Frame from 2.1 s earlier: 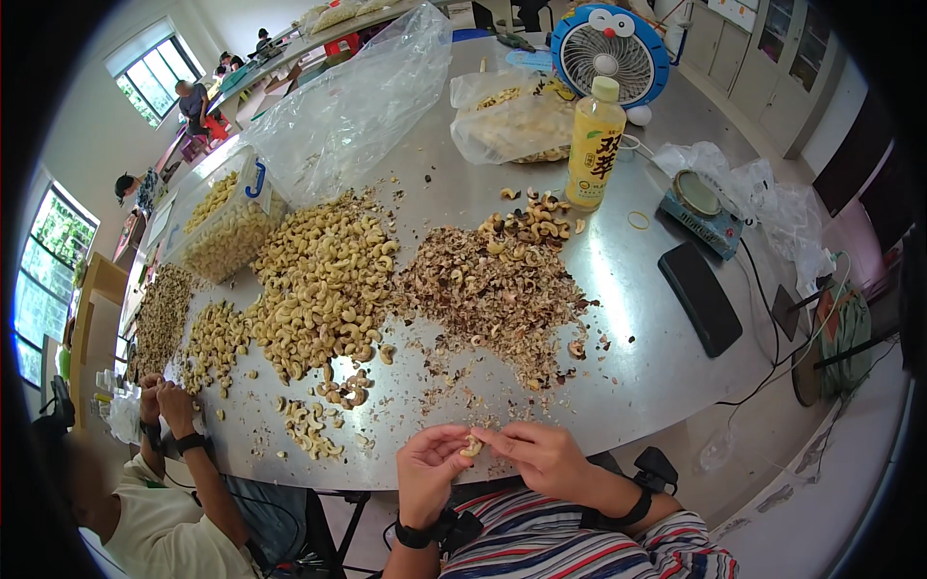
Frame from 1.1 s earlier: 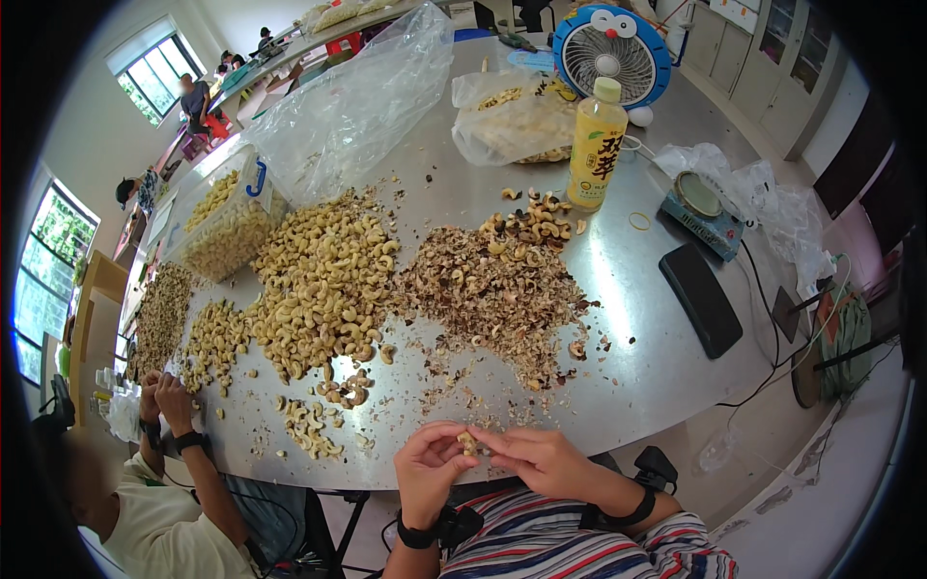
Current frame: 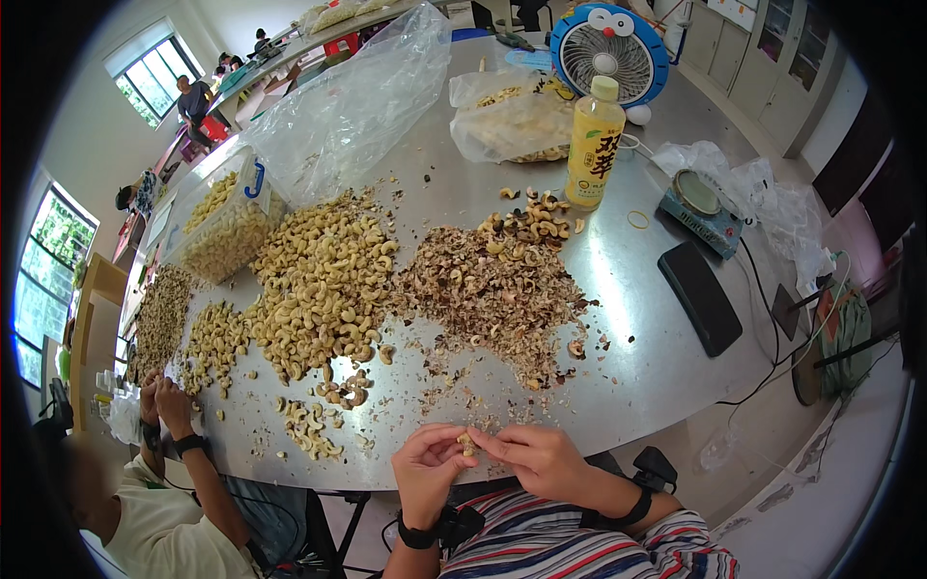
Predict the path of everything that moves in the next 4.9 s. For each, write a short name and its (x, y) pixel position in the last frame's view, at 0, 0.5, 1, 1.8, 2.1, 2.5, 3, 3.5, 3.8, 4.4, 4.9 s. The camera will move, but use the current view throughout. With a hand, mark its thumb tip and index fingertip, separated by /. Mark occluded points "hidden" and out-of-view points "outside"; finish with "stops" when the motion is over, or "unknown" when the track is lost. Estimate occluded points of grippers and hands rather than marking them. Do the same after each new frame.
cashew nut: (465, 443) (468, 443) (468, 440) (482, 429) (481, 430) (483, 434) (477, 439) (477, 438) (477, 440) (476, 435) (471, 433)
left hand: (479, 458)/(458, 428) (479, 457)/(460, 426) (479, 456)/(462, 426) (484, 447)/(476, 415) (483, 445)/(476, 413) (484, 449)/(479, 418) (477, 453)/(474, 423) (477, 453)/(475, 424) (477, 453)/(475, 425) (476, 451)/(474, 422) (475, 448)/(466, 419)
right hand: (504, 456)/(471, 435) (512, 448)/(475, 430) (497, 460)/(475, 428) (508, 450)/(488, 417) (506, 450)/(489, 417) (510, 455)/(492, 420) (507, 459)/(484, 424) stops

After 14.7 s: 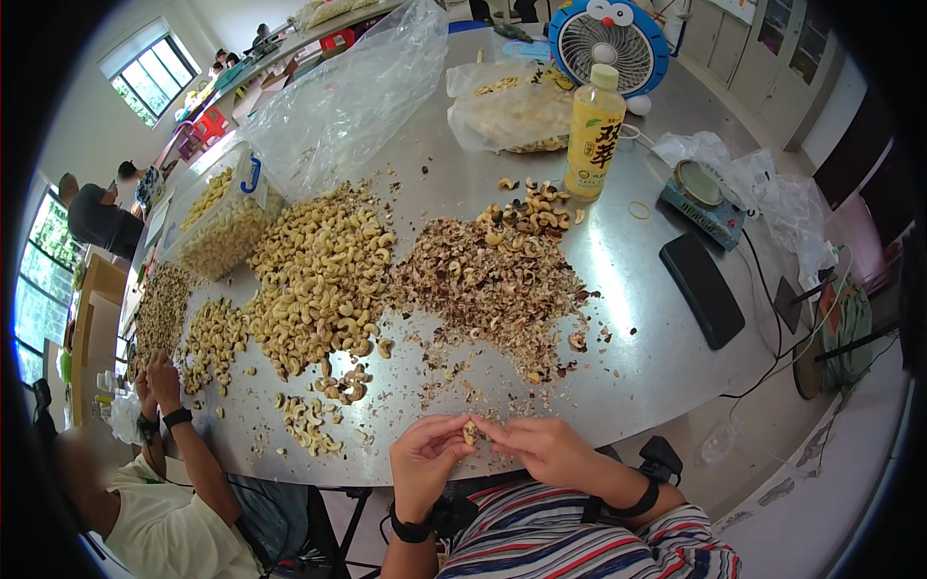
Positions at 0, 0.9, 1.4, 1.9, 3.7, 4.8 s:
right hand: (501, 451)/(474, 419) (514, 442)/(476, 418) (515, 443)/(478, 417) (514, 441)/(478, 416) (518, 440)/(480, 419) (504, 446)/(479, 412)

